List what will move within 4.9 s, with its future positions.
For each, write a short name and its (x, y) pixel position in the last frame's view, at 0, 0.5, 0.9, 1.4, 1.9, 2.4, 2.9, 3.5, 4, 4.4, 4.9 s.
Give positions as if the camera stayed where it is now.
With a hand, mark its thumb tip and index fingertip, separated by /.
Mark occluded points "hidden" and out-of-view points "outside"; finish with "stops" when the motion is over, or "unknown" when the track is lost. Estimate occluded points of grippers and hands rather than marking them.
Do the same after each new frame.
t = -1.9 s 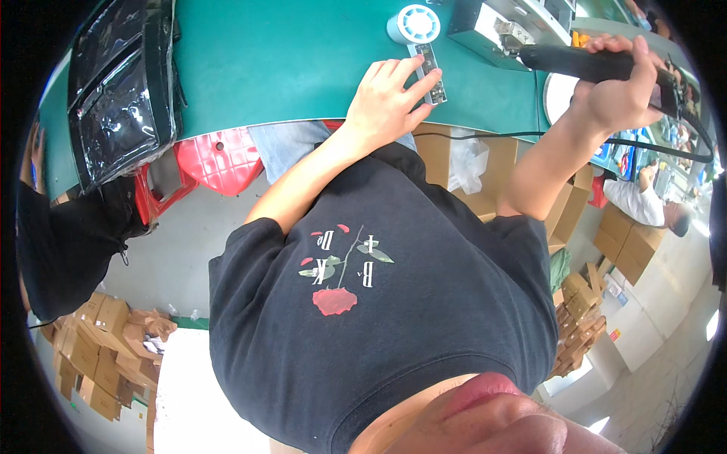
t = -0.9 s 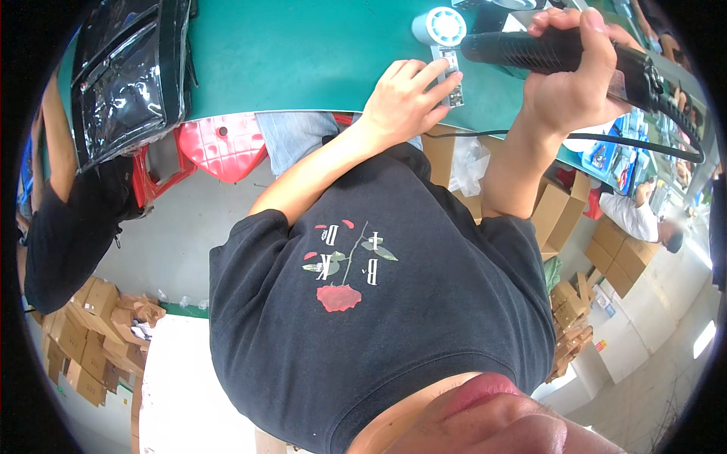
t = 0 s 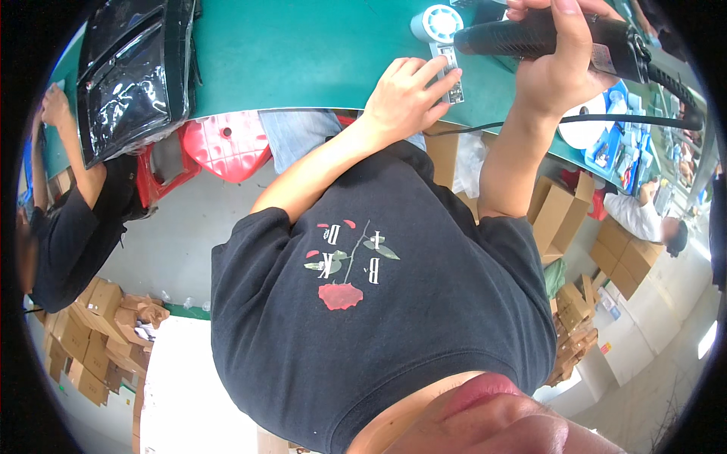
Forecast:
black electric screwdriver: (548, 41) (545, 44) (552, 39) (545, 48) (548, 46) (543, 52) (546, 52) (590, 136) (526, 147) (488, 94) (461, 76)
light blue handheld fan with open handle: (443, 47) (442, 48) (444, 48) (443, 48) (444, 48) (444, 49) (442, 47) (459, 49) (368, 26) (373, 28) outside
left hand: (445, 102)/(461, 76) (445, 104)/(461, 77) (447, 103)/(461, 77) (444, 103)/(458, 75) (445, 104)/(462, 76) (446, 104)/(462, 76) (446, 102)/(461, 75) (462, 96)/(454, 65) (313, 47)/(339, 30) (352, 63)/(330, 23) (350, 21)/(335, 13)
right hand: outside (569, 6)/(579, 10) (613, 34)/(604, 2) (515, 22)/outside (530, 11)/(575, 2) (524, 31)/(568, 9) (554, 78)/(553, 1) (587, 122)/(608, 85) (530, 124)/(525, 109) (532, 84)/(511, 66) (492, 51)/(483, 33)

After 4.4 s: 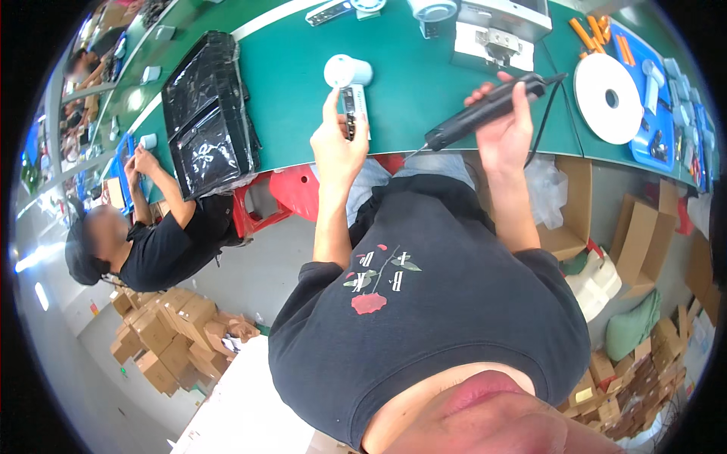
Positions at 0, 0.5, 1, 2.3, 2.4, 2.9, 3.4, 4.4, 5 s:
black electric screwdriver: (483, 112) (443, 104) (432, 83) (435, 80) (436, 81) (435, 80) (435, 82) stops
light blue handheld fan with open handle: (351, 91) (337, 62) outside outside stops
light blue handheld fan with open handle: (346, 8) (346, 8) (346, 8) (357, 13) (356, 6) outside outside outside outside
left hand: (362, 118)/(336, 91) (346, 87)/(338, 81) outside (357, 27)/(351, 7) (354, 17)/outside (349, 2)/outside outside outside (375, 9)/outside
right hand: (519, 84)/(498, 75) (457, 70)/(452, 55) (476, 55)/(459, 38) (479, 49)/(462, 43) (480, 48)/(461, 42) (478, 48)/(461, 45) (479, 49)/(462, 44) (477, 54)/(462, 51) (479, 55)/(465, 48)

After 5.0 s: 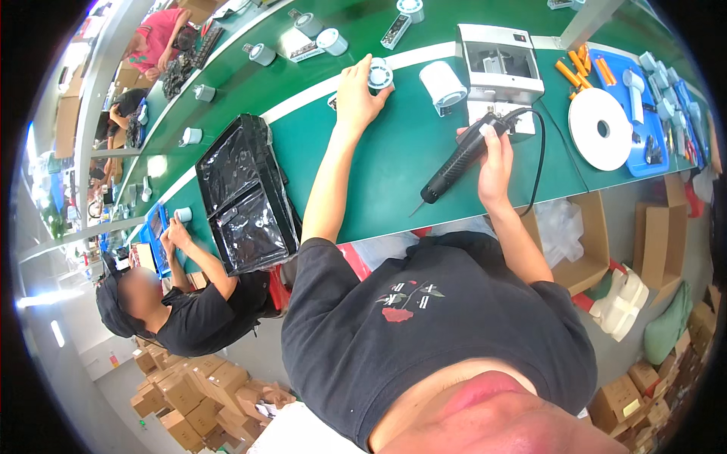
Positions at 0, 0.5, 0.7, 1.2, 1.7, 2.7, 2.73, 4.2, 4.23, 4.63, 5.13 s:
black electric screwdriver: (458, 161) (458, 159) (456, 160) (457, 159) (457, 160) (456, 163) (457, 164) (445, 154) (445, 157) (419, 173) (406, 163)
light blue handheld fan with open handle: (403, 20) (403, 20) (403, 20) (403, 20) (403, 20) (424, 9) (430, 9) hidden hidden hidden hidden
light blue fan with barrel head: (443, 86) (443, 86) (443, 86) (443, 86) (443, 86) (443, 86) (443, 86) (443, 86) (443, 86) (440, 87) (435, 118)
left hand: (391, 90)/(371, 57) (379, 95)/(369, 55) (366, 90)/(367, 60) (367, 89)/(366, 66) (368, 89)/(362, 69) (419, 24)/outside (417, 20)/outside (455, 176)/(441, 142) (454, 178)/(441, 145) (440, 185)/(433, 157) (421, 174)/(426, 154)
right hand: (489, 127)/(475, 120) (490, 124)/(476, 123) (488, 125)/(474, 123) (489, 125)/(475, 122) (490, 125)/(474, 123) (483, 133)/(473, 126) (485, 134)/(474, 126) (467, 111)/(467, 104) (460, 112)/(465, 101) (438, 106)/(431, 72) (424, 130)/(435, 95)

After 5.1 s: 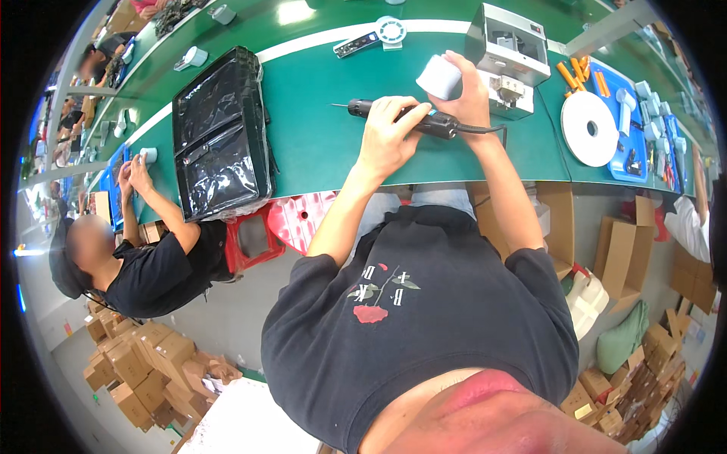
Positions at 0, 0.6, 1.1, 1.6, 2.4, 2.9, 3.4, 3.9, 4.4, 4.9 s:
black electric screwdriver: (402, 117) (401, 133) (401, 133) (400, 138) stops
light blue handheld fan with open handle: hidden hidden hidden hidden hidden hidden outside outside (288, 108) (290, 110)
light blue fan with barrel head: (441, 78) (457, 118) (462, 126) (464, 143) (461, 140) (457, 141) (447, 143) (446, 143) (455, 135) (463, 140)
left hand: (415, 130)/(428, 108) (420, 147)/(431, 131) (419, 147)/(429, 132) (418, 154)/(429, 142) (405, 147)/(405, 121) (420, 168)/(436, 128) outside outside (299, 109)/(264, 88) (369, 148)/(363, 138)
right hand: (427, 89)/(448, 56) (441, 125)/(464, 95) (445, 120)/(461, 97) (462, 135)/(479, 124) (458, 138)/(470, 123) (458, 138)/(467, 124) (460, 140)/(467, 127) (456, 142)/(463, 126) (462, 137)/(466, 123) (463, 138)/(469, 122)

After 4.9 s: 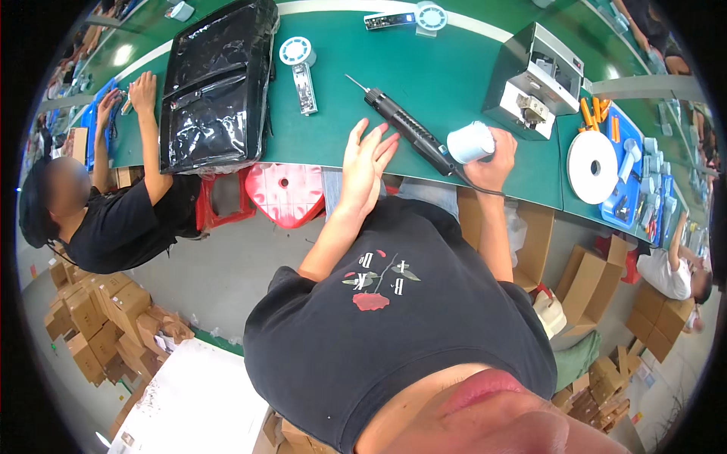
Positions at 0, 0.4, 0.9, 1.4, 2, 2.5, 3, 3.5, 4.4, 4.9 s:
black electric screwdriver: (410, 131) (410, 131) (416, 122) (448, 64) (458, 50) (446, 46) (450, 46) stops
light blue fan with barrel head: (471, 143) (472, 141) (476, 139) (493, 105) (490, 106) (482, 103) (493, 110) stops
left hand: (376, 128)/(370, 116) (382, 118)/(389, 118) (412, 105)/(412, 103) (451, 28)/(450, 33) (458, 9)/(456, 18) outside/(445, 7) outside/(446, 1) outside outside outside/(450, 3)
right hand: (472, 142)/(484, 128) (473, 141)/(485, 127) (468, 136)/(486, 123) (477, 111)/(501, 102) (475, 111)/(502, 110) (469, 109)/(495, 108) (476, 115)/(499, 114) stops

